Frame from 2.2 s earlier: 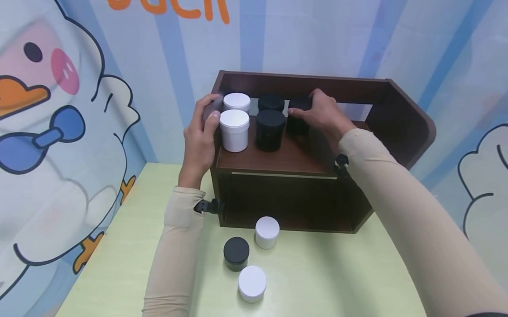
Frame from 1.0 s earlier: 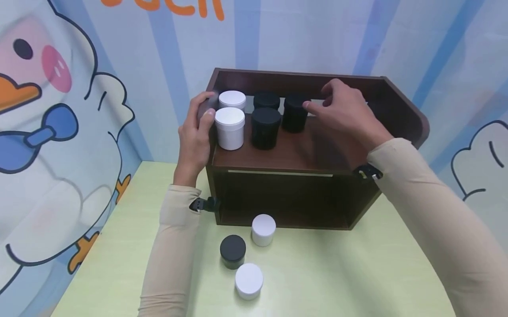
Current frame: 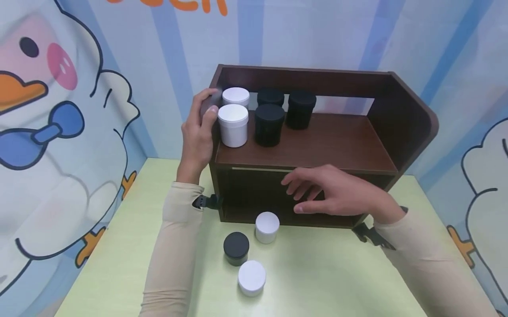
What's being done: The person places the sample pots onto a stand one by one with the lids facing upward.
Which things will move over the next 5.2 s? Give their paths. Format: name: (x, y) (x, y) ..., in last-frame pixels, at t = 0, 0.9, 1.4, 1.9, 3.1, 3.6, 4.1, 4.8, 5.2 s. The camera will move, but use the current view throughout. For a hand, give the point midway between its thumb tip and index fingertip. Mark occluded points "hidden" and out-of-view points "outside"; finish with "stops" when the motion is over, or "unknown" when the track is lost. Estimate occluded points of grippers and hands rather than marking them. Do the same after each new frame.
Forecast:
white sample pot: (267, 226) (267, 226) (267, 226) (266, 226) (268, 228) (272, 229) (282, 225) (295, 216) (301, 203)
right hand: (286, 193) (268, 206) (263, 208) (260, 217) (261, 221) (264, 223) (274, 221) (285, 211) (291, 199)

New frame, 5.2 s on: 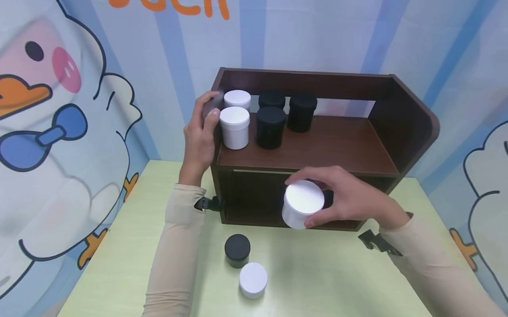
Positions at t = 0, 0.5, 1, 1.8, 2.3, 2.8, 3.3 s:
white sample pot: (302, 204) (312, 179) (312, 158) (309, 132) (305, 132) stops
right hand: (292, 201) (301, 174) (302, 152) (299, 126) (295, 125) (296, 124) (297, 120)

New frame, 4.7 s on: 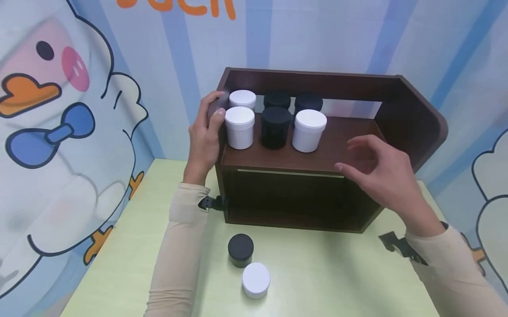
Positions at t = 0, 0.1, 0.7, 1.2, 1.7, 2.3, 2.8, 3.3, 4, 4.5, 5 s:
right hand: (335, 158) (332, 161) (304, 207) (278, 230) (262, 249) (253, 268) (251, 271) stops

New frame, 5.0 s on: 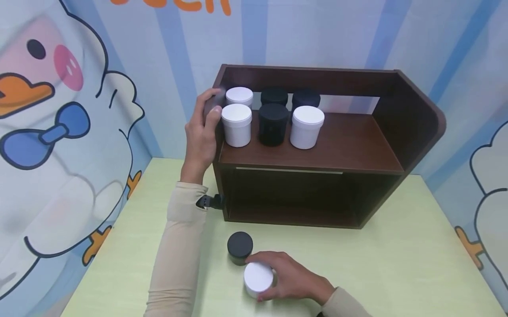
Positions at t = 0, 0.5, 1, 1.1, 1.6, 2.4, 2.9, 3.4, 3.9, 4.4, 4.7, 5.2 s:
white sample pot: (259, 279) (267, 273) (278, 260) (280, 257) (288, 244) (309, 216) (332, 181) (348, 148) (349, 124) (346, 113) (342, 112) (337, 111)
right hand: (251, 270) (260, 264) (269, 252) (271, 249) (278, 236) (298, 209) (320, 173) (336, 140) (338, 115) (337, 103) (334, 103) (330, 103)

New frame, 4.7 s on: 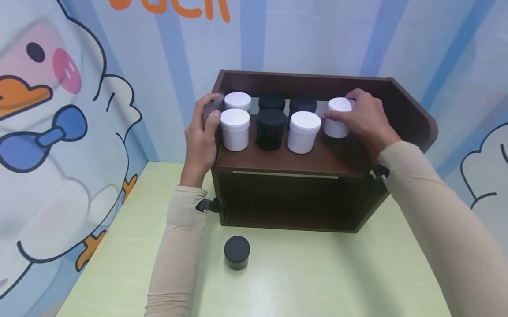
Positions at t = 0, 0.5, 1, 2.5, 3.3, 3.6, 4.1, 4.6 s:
right hand: (330, 109) (326, 108) (326, 109) (341, 126) (275, 212) (256, 220) (238, 235) (233, 243)

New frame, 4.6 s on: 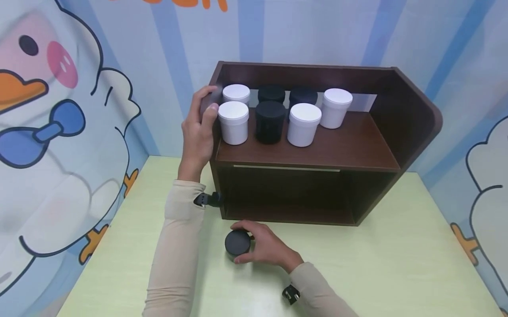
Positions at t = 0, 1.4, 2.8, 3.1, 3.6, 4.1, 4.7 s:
black sample pot: (237, 245) (237, 246) (257, 239) (270, 237) (289, 236) (314, 210) (343, 161)
right hand: (234, 237) (233, 239) (250, 233) (261, 231) (279, 229) (303, 201) (330, 151)

